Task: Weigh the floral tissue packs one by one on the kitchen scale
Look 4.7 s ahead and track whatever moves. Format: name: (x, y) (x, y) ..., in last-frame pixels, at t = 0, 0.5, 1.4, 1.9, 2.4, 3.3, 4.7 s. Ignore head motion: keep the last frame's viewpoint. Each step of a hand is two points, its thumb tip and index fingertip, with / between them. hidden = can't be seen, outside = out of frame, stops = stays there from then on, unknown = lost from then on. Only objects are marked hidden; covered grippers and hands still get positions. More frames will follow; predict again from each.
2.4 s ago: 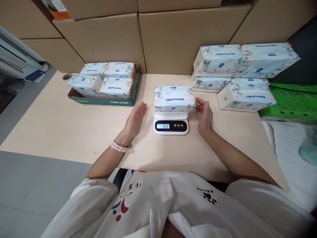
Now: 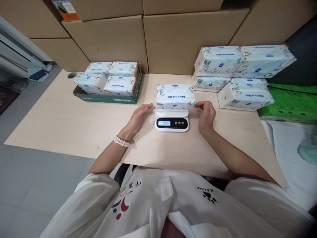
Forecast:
floral tissue pack: (176, 97) (164, 85) (124, 57) stops
floral tissue pack: (219, 61) (219, 61) (219, 61) (219, 61) (186, 71) (173, 96) (173, 96)
left hand: (149, 107)/(152, 106) (152, 98)/(152, 82) (138, 52)/(125, 33) (195, 54)/(198, 50) (170, 82)/(171, 70) (145, 106)/(148, 105) (140, 103)/(147, 106)
right hand: (207, 101)/(197, 106) (186, 88)/(179, 86) (213, 59)/(213, 52) (246, 65)/(237, 60) (212, 71)/(200, 81) (207, 94)/(193, 102) (212, 94)/(193, 104)

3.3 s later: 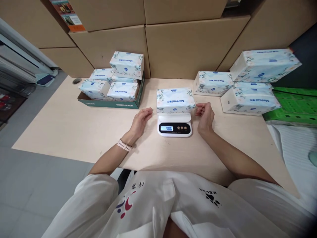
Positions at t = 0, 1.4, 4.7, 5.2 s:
floral tissue pack: (250, 101) (250, 101) (210, 94) (178, 103)
right hand: (210, 99)/(196, 107) (215, 99)/(195, 109) (246, 103)/(224, 92) (205, 107)/(194, 98)

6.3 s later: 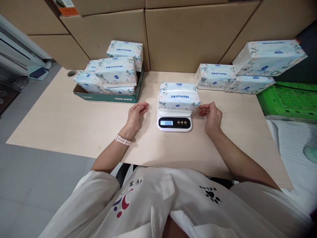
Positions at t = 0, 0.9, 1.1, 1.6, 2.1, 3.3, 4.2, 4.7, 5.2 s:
floral tissue pack: (179, 97) (179, 97) (179, 97) (179, 97) (175, 95) (110, 47) stops
floral tissue pack: (215, 77) (215, 77) (215, 77) (215, 77) (215, 77) (215, 77) (204, 69) (196, 63) (177, 93)
left hand: (144, 105)/(146, 105) (144, 106)/(146, 105) (145, 105)/(146, 105) (153, 108)/(154, 101) (163, 108)/(166, 99) (158, 70)/(159, 69) unknown
right hand: (218, 98)/(199, 108) (213, 99)/(199, 110) (213, 99)/(199, 110) (211, 103)/(200, 102) (189, 104)/(185, 95) (216, 74)/(212, 70) unknown

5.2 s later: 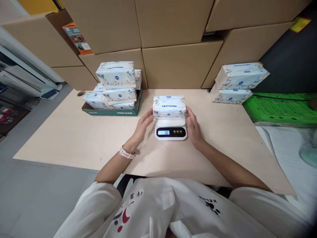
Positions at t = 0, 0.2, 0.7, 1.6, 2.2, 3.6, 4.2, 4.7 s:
floral tissue pack: (169, 106) (171, 107) (171, 107) (171, 107) (171, 107) (166, 106) (66, 24) (103, 53)
left hand: (155, 116)/(155, 108) (150, 115)/(153, 110) (148, 116)/(155, 115) (141, 117)/(147, 116) (141, 117)/(147, 117) (157, 119)/(156, 105) (72, 70)/(34, 44) (98, 58)/(84, 52)
right hand: (189, 119)/(187, 106) (196, 116)/(190, 108) (197, 114)/(187, 109) (198, 114)/(189, 109) (198, 114)/(188, 110) (182, 116)/(177, 106) (122, 73)/(117, 36) (117, 61)/(121, 45)

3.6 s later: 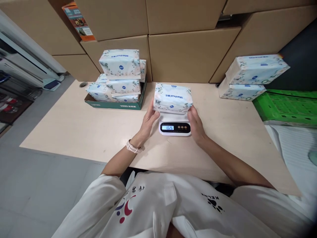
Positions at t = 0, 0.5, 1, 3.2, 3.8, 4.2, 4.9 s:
floral tissue pack: (173, 99) outside (106, 35) (92, 77) stops
floral tissue pack: (258, 70) (258, 70) (258, 70) (258, 70) (239, 71) (222, 63) (178, 102)
floral tissue pack: (242, 91) (242, 91) (242, 91) (242, 91) (228, 91) (215, 90) (215, 90)
left hand: (162, 112)/(161, 98) (72, 51)/(28, 19) (100, 41)/(85, 34) (147, 58)/(146, 57) (224, 64)/(219, 67) (205, 68)/(203, 65) (167, 114)/(166, 104)
right hand: (189, 110)/(184, 99) (129, 56)/(123, 10) (121, 45)/(126, 27) (296, 71)/(282, 70) (265, 77)/(247, 75) unknown

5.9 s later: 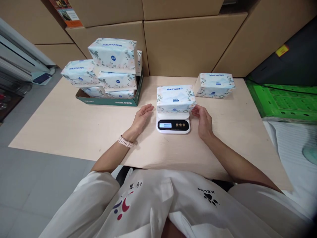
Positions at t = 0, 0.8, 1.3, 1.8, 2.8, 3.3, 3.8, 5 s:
floral tissue pack: (176, 99) (176, 99) (176, 99) (173, 99) (65, 52) (67, 50) stops
floral tissue pack: (215, 85) (215, 85) (215, 85) (215, 85) (215, 85) (215, 85) (218, 80) (175, 100)
right hand: (202, 107)/(192, 106) (203, 106)/(191, 107) (200, 107)/(192, 102) (190, 113)/(187, 99) (191, 107)/(196, 88) unknown

